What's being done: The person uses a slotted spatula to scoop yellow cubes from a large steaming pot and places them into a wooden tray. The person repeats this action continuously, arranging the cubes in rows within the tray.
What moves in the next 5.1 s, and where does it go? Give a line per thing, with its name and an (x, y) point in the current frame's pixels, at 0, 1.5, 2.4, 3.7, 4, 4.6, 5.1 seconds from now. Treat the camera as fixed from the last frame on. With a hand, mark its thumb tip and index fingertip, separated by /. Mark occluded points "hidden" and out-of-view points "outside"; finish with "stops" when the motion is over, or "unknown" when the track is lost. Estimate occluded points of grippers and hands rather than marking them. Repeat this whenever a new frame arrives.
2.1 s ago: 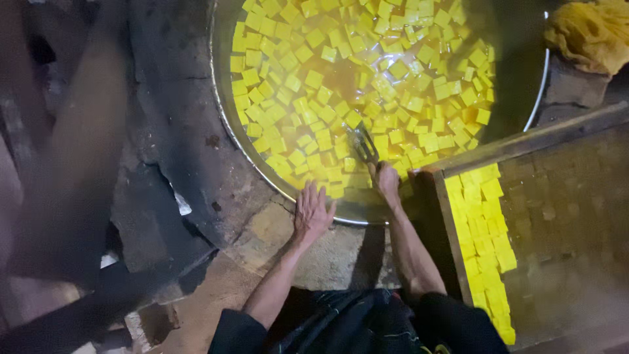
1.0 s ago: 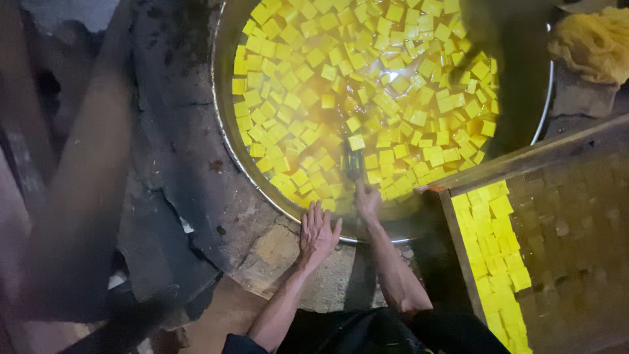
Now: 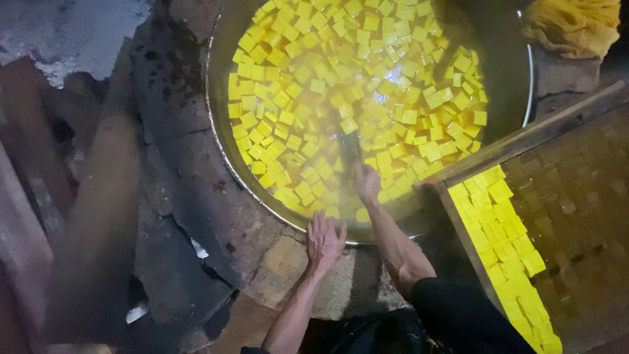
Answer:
black slotted spatula: (349, 143) (340, 150) (330, 145) (324, 117) (384, 125) (577, 324) (597, 341)
first scoop of yellow cubes: (345, 113) (333, 132) (322, 120) (315, 85) (374, 82) (556, 271) (526, 292)
left hand: (344, 226)/(331, 219) (343, 224)/(331, 217) (343, 224)/(331, 216) (341, 223)/(328, 216) (340, 220)/(325, 208) (387, 231)/(385, 220) (478, 280)/(482, 268)
right hand: (352, 157)/(356, 160) (343, 161)/(347, 168) (333, 156)/(340, 159) (335, 142)/(337, 145) (403, 168)/(399, 165) outside outside

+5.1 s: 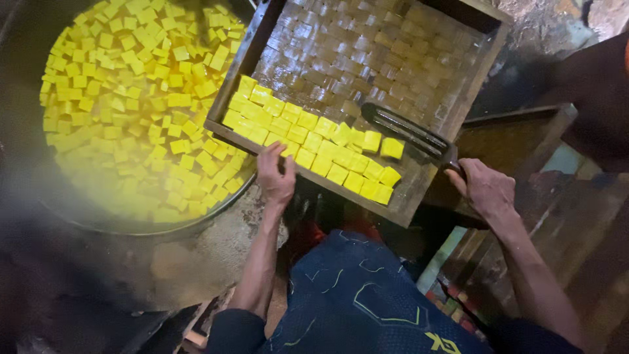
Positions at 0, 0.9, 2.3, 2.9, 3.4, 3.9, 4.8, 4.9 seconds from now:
black slotted spatula: (415, 136) (422, 155) (164, 141) (130, 127) (322, 112) (461, 180) (457, 147) (437, 128)
single yellow cube: hidden hidden hidden (89, 113) (279, 80) (418, 156) (403, 153) (403, 153)
left hand: (290, 158)/(284, 147) (331, 127)/(339, 109) (221, 189)/(212, 188) (225, 193)/(214, 191) (207, 205)/(199, 201) (299, 152)/(295, 152) (362, 174)/(365, 158) (327, 162)/(323, 146)
right hand: (448, 174)/(460, 163) (466, 193)/(482, 187) (181, 150)/(201, 157) (157, 141)/(171, 142) (361, 165)/(363, 160) (489, 224)/(503, 223) (479, 199)/(488, 199) (461, 184)/(468, 182)

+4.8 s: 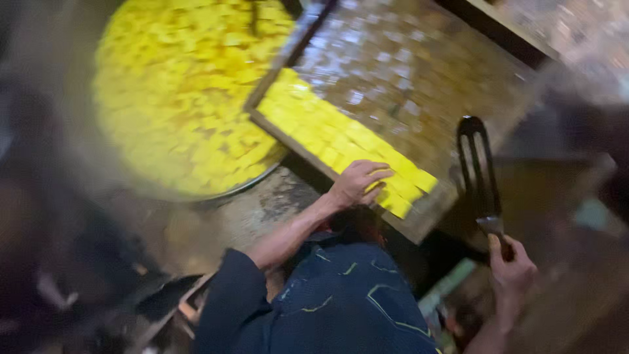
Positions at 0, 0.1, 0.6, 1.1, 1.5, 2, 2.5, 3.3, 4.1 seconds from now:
black slotted spatula: (481, 182) (464, 160) (226, 131) (204, 133) (205, 125) (181, 118) (308, 76) (380, 86) (218, 139)
single yellow cube: hidden hidden hidden hidden hidden (150, 98) (270, 36) hidden (305, 56)
left hand: (380, 187)/(387, 173) (350, 169)/(349, 153) (221, 167)/(213, 163) (239, 172)/(233, 175) (243, 177)/(234, 174) (238, 174)/(230, 174) (226, 153)/(219, 148) (321, 72)/(324, 62) (227, 173)/(216, 169)
right hand: (492, 238)/(502, 240) (477, 219)/(484, 219) (257, 148)/(270, 154) (222, 142)/(239, 148) (215, 133)/(226, 131) (203, 130)/(213, 134) (345, 118)/(351, 113) (398, 136)/(407, 137) (231, 147)/(250, 155)

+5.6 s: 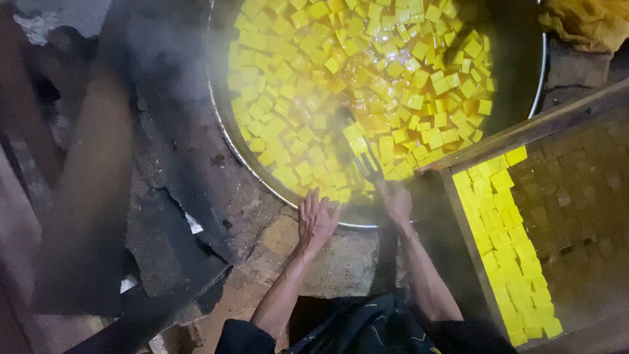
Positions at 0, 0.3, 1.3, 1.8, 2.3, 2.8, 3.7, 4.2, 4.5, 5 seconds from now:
black slotted spatula: (363, 154) (356, 151) (531, 228) (536, 222) (549, 192) (371, 159) (359, 147) (344, 148) (354, 144) (350, 125)
small scoop of yellow cubes: (356, 139) (338, 136) (527, 191) (525, 203) (523, 199) stops
long scoop of yellow cubes: hidden hidden hidden hidden hidden hidden hidden (336, 132) (352, 134) (348, 106)
left hand: (339, 207)/(326, 198) (339, 206)/(324, 198) (402, 184)/(401, 170) (527, 175)/(550, 156) (437, 191)/(439, 173) (347, 200)/(333, 184) (350, 206)/(337, 195) (348, 206)/(335, 194) (347, 206)/(334, 196) (347, 207)/(333, 199)
right hand: (375, 179)/(384, 178) (363, 165)/(376, 167) (539, 279)/(540, 275) (533, 273)/(543, 275) (528, 261)/(534, 256) (385, 185)/(392, 190) (365, 161)/(375, 161) (363, 172)/(365, 178) (364, 164)/(371, 173) (355, 138)/(359, 144)

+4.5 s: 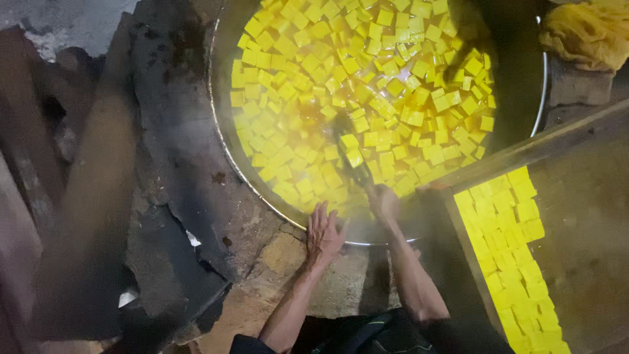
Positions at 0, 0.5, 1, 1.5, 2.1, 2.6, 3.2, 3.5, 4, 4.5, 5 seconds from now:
black slotted spatula: (354, 159) (349, 140) (342, 136) (353, 165) (340, 146) (476, 193) (566, 275) (545, 294) (554, 257) (370, 193) (363, 167)
long scoop of yellow cubes: (352, 149) (348, 121) (340, 109) (351, 158) (333, 126) (472, 176) (518, 254) (541, 282) (547, 278) (554, 275) (554, 275)
left hand: (347, 222)/(334, 211) (347, 223)/(333, 214) (346, 224)/(334, 213) (346, 223)/(333, 212) (344, 221)/(332, 210) (334, 219)/(327, 208) (487, 238)/(494, 226) (522, 248)/(551, 240) (397, 225)/(404, 206) (345, 226)/(332, 210) (347, 233)/(334, 219)
right hand: (364, 180)/(371, 188) (355, 154)/(359, 159) (346, 152)/(348, 163) (363, 185)/(373, 188) (346, 161)/(353, 167) (492, 261)/(492, 254) (561, 330)/(577, 331) (545, 350)/(560, 353) (538, 326)/(542, 318) (382, 215)/(392, 215) (369, 184)/(379, 184)

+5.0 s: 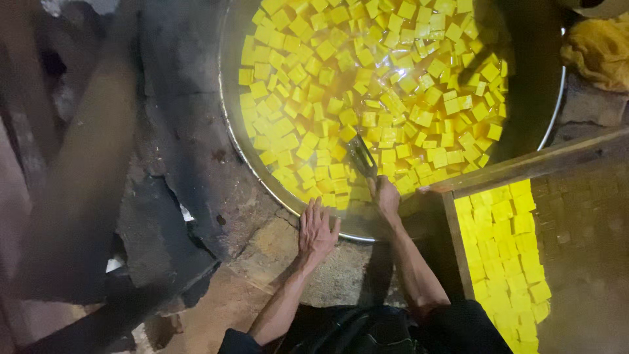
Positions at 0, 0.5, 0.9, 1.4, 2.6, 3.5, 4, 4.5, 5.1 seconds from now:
black slotted spatula: (362, 157) (358, 142) (350, 137) (339, 153) (408, 142) (537, 271) (548, 240) (555, 262) (521, 245)
last scoop of yellow cubes: (348, 126) (343, 117) (330, 117) (334, 135) (408, 99) (547, 241) (536, 213) (532, 226) (521, 201)
left hand: (338, 221)/(327, 205) (337, 221)/(328, 207) (338, 221)/(328, 207) (338, 223)/(328, 209) (325, 218)/(317, 210) (459, 249)/(462, 238) (503, 220)/(513, 207) (534, 214)/(555, 207) (339, 220)/(334, 203)
right hand: (365, 175)/(375, 177) (366, 160)/(376, 161) (356, 153)/(367, 154) (357, 180)/(360, 183) (427, 200)/(418, 199) (545, 311)/(540, 307) (534, 286)/(541, 287) (531, 311)/(535, 312) (495, 302)/(491, 294)

